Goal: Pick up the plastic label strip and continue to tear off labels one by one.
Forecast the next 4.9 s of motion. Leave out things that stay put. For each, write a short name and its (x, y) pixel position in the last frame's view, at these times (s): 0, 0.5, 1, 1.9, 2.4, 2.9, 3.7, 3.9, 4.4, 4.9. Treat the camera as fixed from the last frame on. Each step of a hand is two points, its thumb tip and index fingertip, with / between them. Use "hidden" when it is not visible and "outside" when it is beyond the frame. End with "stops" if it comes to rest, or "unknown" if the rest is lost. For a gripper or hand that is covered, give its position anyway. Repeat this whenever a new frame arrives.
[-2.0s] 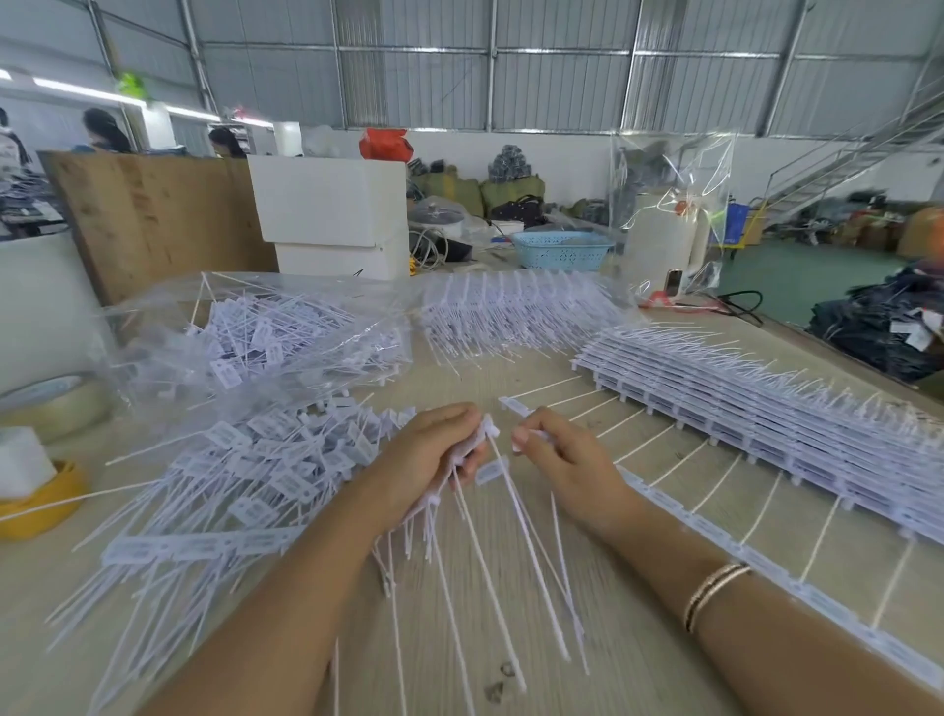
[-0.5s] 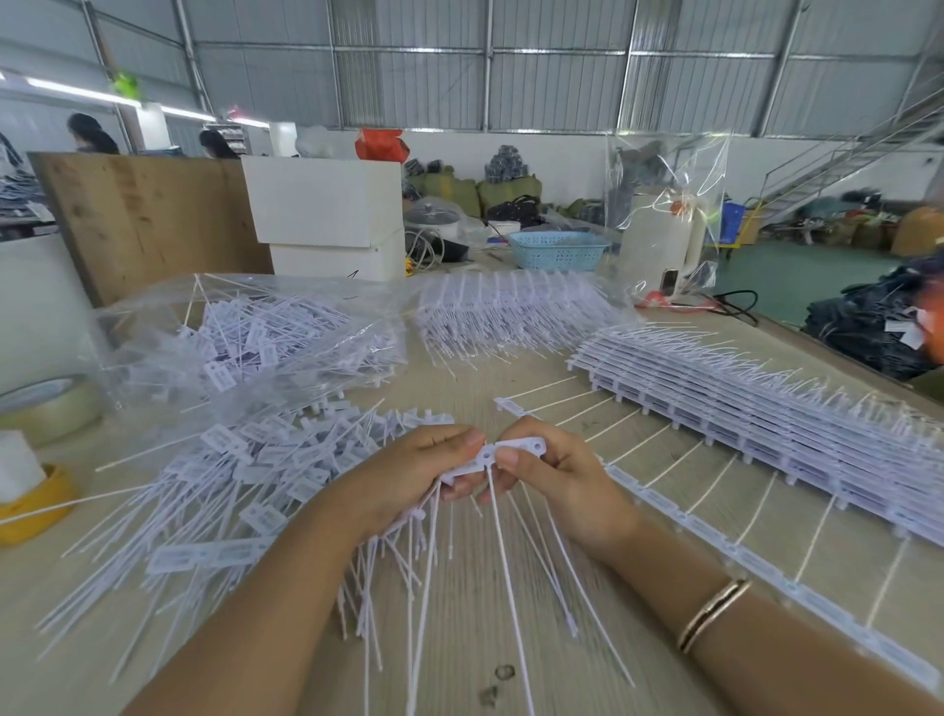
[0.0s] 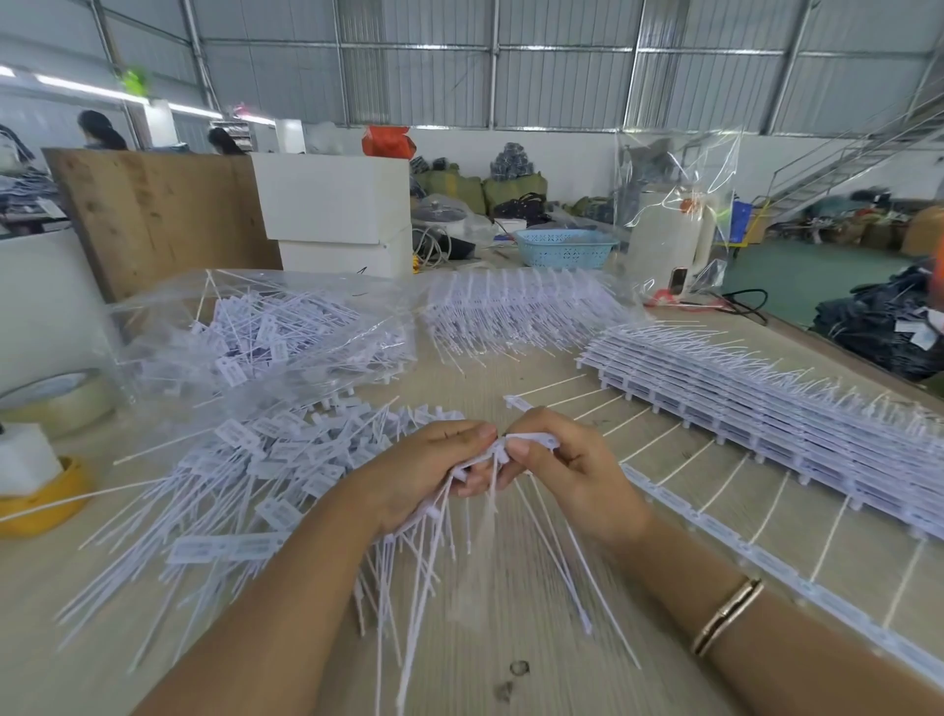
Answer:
white plastic label strip: (435, 497) (450, 488) (432, 509) (426, 422) (496, 428) (500, 429) (492, 444) (482, 434) (480, 473) (485, 462)
left hand: (499, 429)/(501, 467) (498, 430)/(486, 478) (494, 426)/(492, 449) (536, 393)/(500, 425) (512, 394)/(526, 442) (524, 389)/(533, 437) (518, 386)/(523, 439) (503, 369)/(505, 424) (520, 444)/(530, 432) (515, 429)/(500, 455)
right hand: (506, 439)/(498, 447) (513, 431)/(518, 407) (486, 459)/(489, 488) (537, 420)/(551, 436) (526, 410)/(531, 431) (534, 397)/(528, 418) (532, 402)/(527, 426) (548, 381)/(555, 404) (524, 413)/(530, 449) (509, 447)/(522, 468)

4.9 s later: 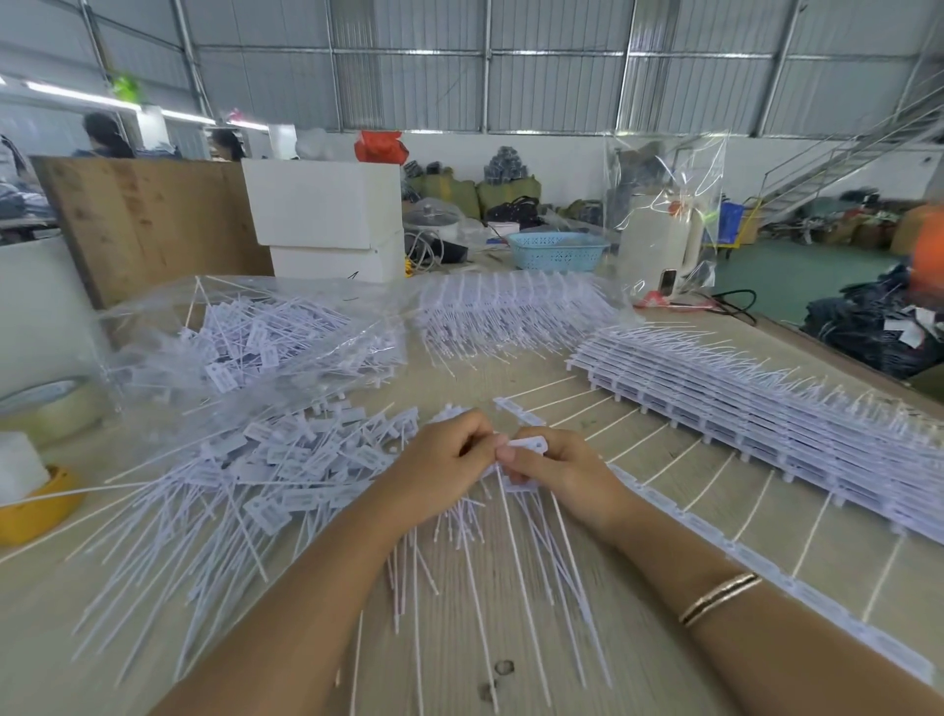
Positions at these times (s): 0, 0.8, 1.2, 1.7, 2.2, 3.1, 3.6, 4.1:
white plastic label strip: (472, 465) (465, 447) (471, 464) (481, 449) (486, 436) (479, 435) (490, 450) (490, 452)
left hand: (502, 432)/(486, 458) (482, 420)/(472, 455) (492, 449)/(500, 435) (496, 427)/(491, 465) (493, 410)/(503, 446) (484, 434)/(500, 420) (493, 433)/(462, 472) (490, 430)/(502, 461)
right hand: (495, 450)/(508, 471) (502, 428)/(505, 424) (498, 437)/(504, 471) (500, 438)/(509, 460) (504, 423)/(502, 445) (490, 429)/(502, 458) (490, 451)/(506, 470) (490, 445)/(493, 464)

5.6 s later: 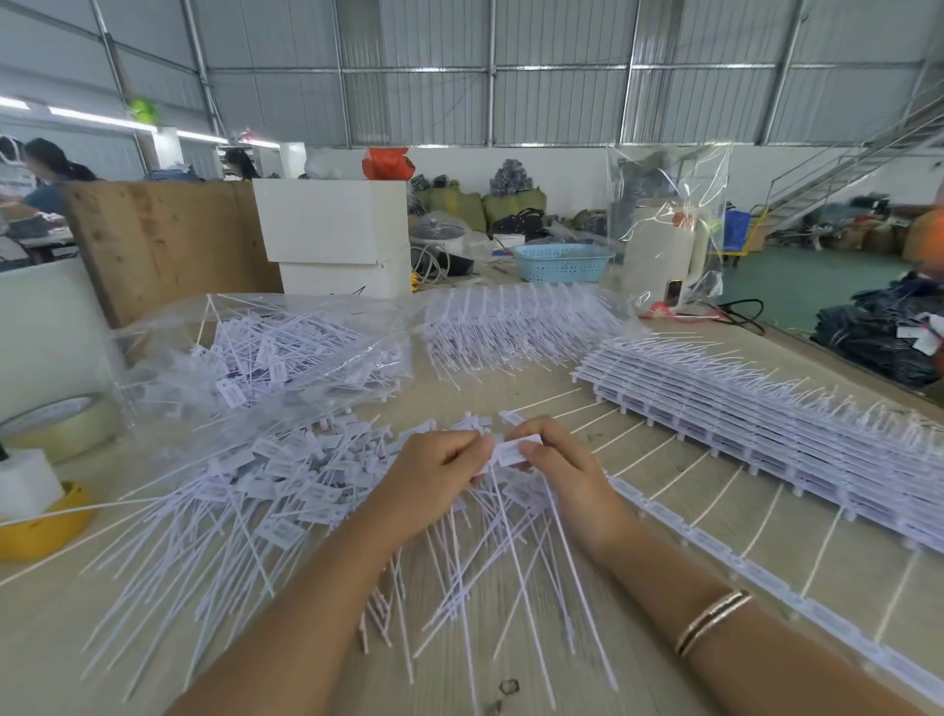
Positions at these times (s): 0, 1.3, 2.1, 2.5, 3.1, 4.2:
white plastic label strip: (494, 455) (456, 433) (504, 449) (500, 461) (468, 427) hidden
small bunch of loose white labels: (499, 528) (499, 528) (499, 528) (499, 528) (499, 528) (512, 461)
left hand: (487, 436)/(476, 487) (459, 440)/(466, 449) (492, 435)/(493, 485) (502, 430)/(491, 487) (468, 398)/(469, 439) (502, 498)/(492, 418)
right hand: (516, 442)/(503, 458) (514, 435)/(514, 433) (523, 434)/(523, 467) (499, 450)/(506, 482) (520, 418)/(517, 451) (565, 414)/(554, 418)

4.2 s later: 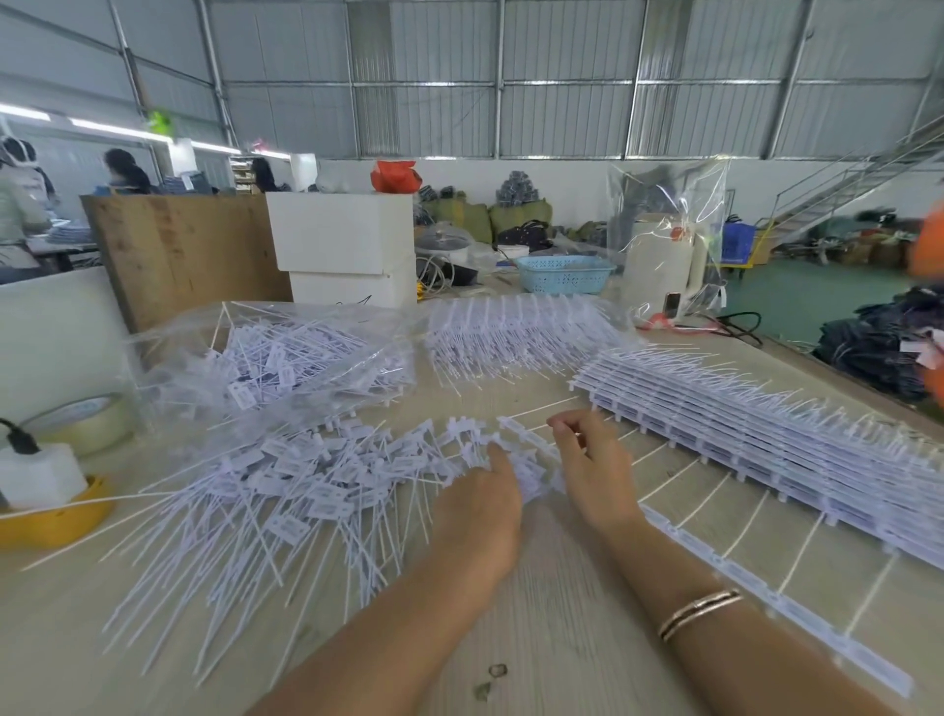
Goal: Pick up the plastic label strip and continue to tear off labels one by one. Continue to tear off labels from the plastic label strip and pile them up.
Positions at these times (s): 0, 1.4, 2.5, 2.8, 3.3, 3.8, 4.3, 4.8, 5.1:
white plastic label strip: (696, 549) (696, 549) (662, 541) (539, 574) (391, 513) (376, 550) (407, 525) (387, 541) (381, 544)
large pile of loose white labels: (288, 502) (243, 504) stops
small bunch of loose white labels: (501, 461) (396, 479) hidden hidden hidden hidden hidden hidden hidden
left hand: (496, 500)/(488, 423) (344, 466)/(329, 459) (397, 461)/(390, 414) (472, 435)/(474, 474) (473, 441)/(485, 450) (503, 465)/(500, 497) (490, 425)/(498, 464) (485, 461)/(492, 447) (485, 475)/(458, 488)
right hand: (557, 420)/(546, 424) (436, 470)/(446, 493) (554, 458)/(544, 444) (475, 467)/(483, 441) (526, 384)/(537, 375) (510, 442)/(518, 463) (547, 393)/(549, 400) (502, 444)/(501, 473) (507, 453)/(507, 469)

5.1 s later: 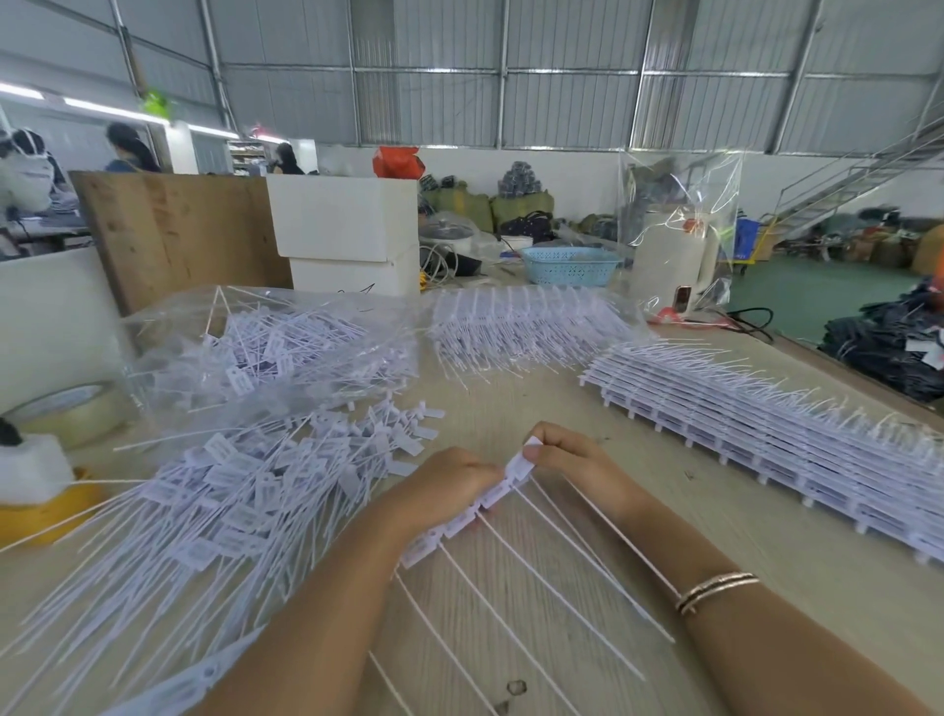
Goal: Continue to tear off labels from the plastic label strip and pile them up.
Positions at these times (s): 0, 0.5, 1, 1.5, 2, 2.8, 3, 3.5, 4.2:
white plastic label strip: (406, 558) (402, 560) (397, 562) (410, 548) (429, 523) (400, 522) (421, 512) (420, 523) (447, 529)
left hand: (498, 473)/(472, 487) (500, 451)/(503, 493) (491, 472)/(496, 497) (524, 461)/(525, 489) (529, 445)/(526, 481) (506, 448)/(510, 436) (494, 431)/(494, 460) (505, 441)/(503, 482) (496, 438)/(506, 478)
right hand: (522, 450)/(522, 467) (510, 461)/(514, 466) (526, 435)/(518, 439) (531, 440)/(527, 458) (532, 457)/(534, 470) (522, 445)/(523, 473) (545, 430)/(543, 452) (516, 456)/(521, 467) (533, 430)/(527, 452)

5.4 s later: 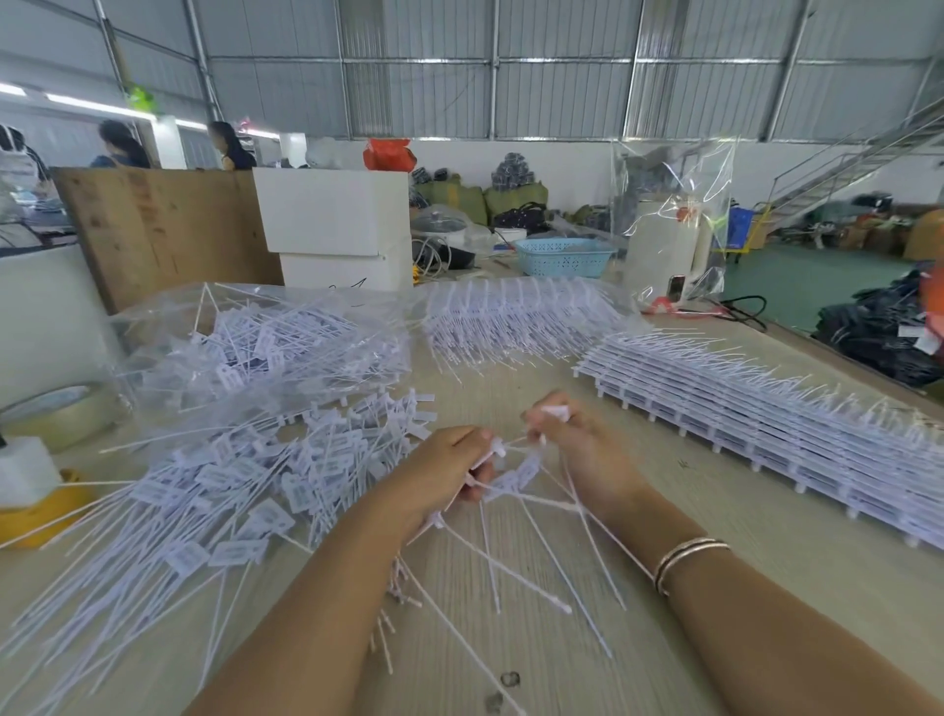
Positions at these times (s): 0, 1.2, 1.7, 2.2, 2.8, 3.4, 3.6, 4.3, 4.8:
white plastic label strip: (434, 520) (460, 437) (463, 435) (457, 430) (473, 448) (477, 434) (483, 433) (472, 429) (474, 424)
left hand: (488, 426)/(490, 466) (492, 389)/(482, 419) (495, 399)/(496, 431) (475, 396)/(485, 419) (498, 421)/(489, 452) (493, 407)/(499, 439) (497, 402)/(509, 436) (478, 394)/(511, 419) (468, 416)/(493, 423)
right hand: (524, 418)/(529, 433) (524, 428)/(531, 446) (510, 417)/(503, 429) (508, 424)/(512, 419) (522, 418)/(518, 436) (512, 420)/(510, 427) (516, 411)/(509, 422) (537, 402)/(538, 412) (513, 420)/(502, 403)

